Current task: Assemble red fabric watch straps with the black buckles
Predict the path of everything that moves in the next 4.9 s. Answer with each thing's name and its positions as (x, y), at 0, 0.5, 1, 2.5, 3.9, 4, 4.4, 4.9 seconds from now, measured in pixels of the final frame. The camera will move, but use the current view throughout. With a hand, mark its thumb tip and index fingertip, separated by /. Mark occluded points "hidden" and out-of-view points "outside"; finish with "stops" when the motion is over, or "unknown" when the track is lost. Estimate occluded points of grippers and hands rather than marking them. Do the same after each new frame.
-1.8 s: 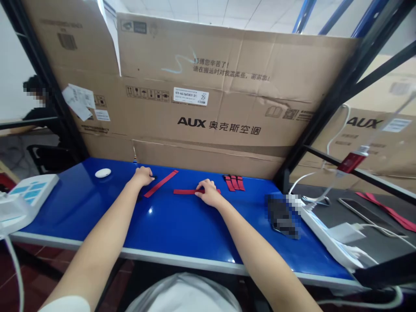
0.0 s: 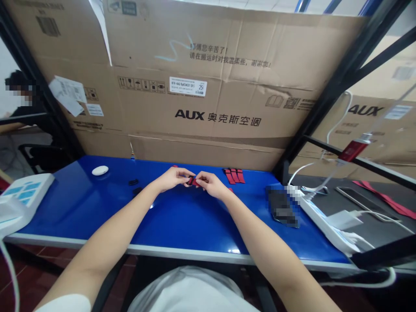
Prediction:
red fabric strap: (207, 185) (194, 182) (202, 178) (198, 181) (198, 184) stops
black buckle: (191, 181) (190, 184) hidden hidden hidden hidden hidden (200, 185)
black buckle: (137, 191) (137, 191) (136, 192) (193, 179) (194, 184) (195, 185) (197, 184) (194, 186)
left hand: (193, 180)/(195, 176) (197, 188)/(196, 179) (139, 193)/(137, 189) (191, 180)/(191, 174) (197, 185)/(196, 180) (196, 186)/(196, 180) (196, 183)/(197, 180) (192, 186)/(192, 182)
right hand: (196, 181)/(197, 183) (194, 182)/(196, 183) (199, 177)/(203, 180) (197, 180)/(199, 181) (199, 183)/(200, 184) (200, 184)/(201, 186) (198, 183)/(200, 184) (203, 189)/(197, 182)

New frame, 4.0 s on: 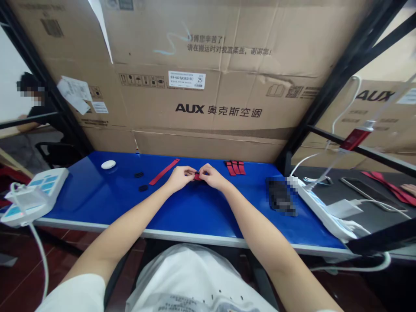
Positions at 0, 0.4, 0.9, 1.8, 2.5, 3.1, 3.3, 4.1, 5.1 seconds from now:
left hand: (197, 178)/(197, 173) (197, 175)/(198, 172) (192, 178)/(193, 174) (192, 167)/(188, 169) (197, 171)/(196, 170) (198, 176)/(198, 170) stops
right hand: (201, 176)/(202, 178) (198, 175)/(201, 176) (204, 181)/(198, 174) (198, 176)/(195, 170) (198, 174)/(199, 176) (198, 172)/(197, 175) (198, 174)/(197, 175) (200, 172)/(202, 173) (198, 174)/(200, 175)

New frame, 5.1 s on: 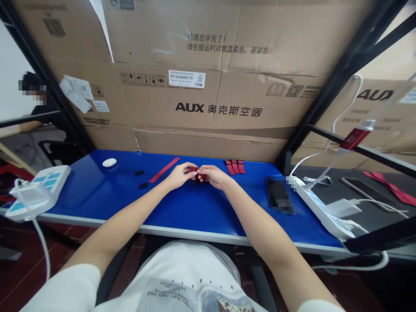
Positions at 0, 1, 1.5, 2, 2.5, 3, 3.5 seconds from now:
red fabric strap: (197, 173) (198, 175) (199, 172) (196, 173) (196, 178) (198, 174) (227, 168)
black buckle: hidden hidden hidden hidden (202, 175) (198, 171) (226, 166)
black buckle: hidden hidden hidden hidden (207, 173) (198, 168) (224, 163)
left hand: (199, 173)/(198, 168) (198, 176)/(197, 169) (197, 178)/(194, 170) (193, 172)/(191, 170) (191, 180)/(191, 178) (199, 183)/(202, 183) (195, 185)/(191, 173)
right hand: (198, 172)/(199, 173) (198, 173)/(200, 173) (194, 178)/(197, 172) (190, 179)/(191, 170) (201, 181)/(199, 172) (203, 179)/(205, 177) (199, 185)/(204, 173)

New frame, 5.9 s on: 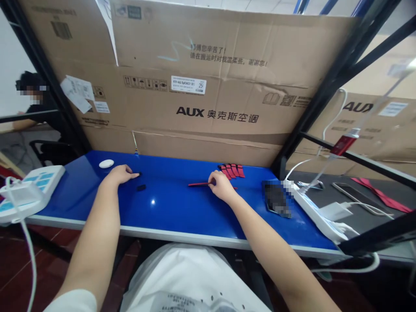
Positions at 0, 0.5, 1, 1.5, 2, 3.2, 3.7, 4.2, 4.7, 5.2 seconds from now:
red fabric strap: (211, 185) (210, 187) (209, 184) (207, 184) (204, 185) (217, 185) (217, 185) (220, 186) (216, 181) (208, 179)
black buckle: (138, 175) (160, 170) (186, 176) (189, 181) (190, 184) (203, 181) (203, 180) (205, 180) hidden hidden
black buckle: (141, 188) (141, 188) (141, 188) (141, 188) (141, 188) (190, 176) (193, 177) (197, 177) (199, 176) (195, 177)
left hand: (139, 176)/(131, 174) (166, 174)/(163, 170) (189, 178)/(188, 173) (189, 182)/(191, 175) (191, 185)/(189, 180) (191, 176)/(187, 175) (190, 178)/(194, 177) (198, 177)/(198, 174) (197, 175)/(198, 171) (200, 180)/(201, 176)
right hand: (211, 185)/(210, 184) (196, 189)/(198, 185) (194, 181)/(196, 185) (194, 183)/(194, 185) (192, 183)/(192, 183) (202, 181)/(202, 181) (204, 182)/(202, 181) (207, 180)/(204, 180) (204, 176)/(202, 177) (199, 177)/(199, 177)

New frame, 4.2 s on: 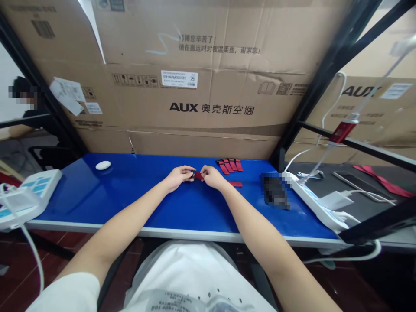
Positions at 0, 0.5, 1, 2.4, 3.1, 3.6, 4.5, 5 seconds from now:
red fabric strap: (217, 181) (213, 177) (204, 175) (201, 173) (197, 173) stops
left hand: (195, 174)/(195, 170) (194, 172)/(194, 168) (197, 177)/(197, 172) (193, 173)/(193, 170) (189, 169)/(188, 166) (186, 167)/(185, 164) (187, 168)/(186, 166) (189, 169)/(189, 166)
right hand: (204, 177)/(201, 176) (200, 172)/(199, 173) (195, 174)/(195, 173) (208, 176)/(204, 172) stops

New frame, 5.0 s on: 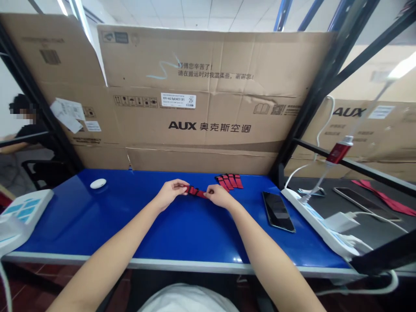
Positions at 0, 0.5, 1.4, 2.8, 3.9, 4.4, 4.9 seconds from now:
black buckle: (189, 190) (189, 188) hidden hidden (205, 192) stops
left hand: (189, 188)/(189, 185) (188, 186)/(188, 184) (193, 187)/(188, 189) (196, 194)/(195, 185) (190, 191)/(187, 188) (187, 197)/(187, 194) (187, 193)/(185, 188)
right hand: (206, 194)/(209, 196) (205, 188)/(206, 186) (194, 193)/(198, 198) (196, 191)/(199, 188) (196, 198)/(194, 191) (198, 199)/(195, 188) (197, 197)/(195, 187)

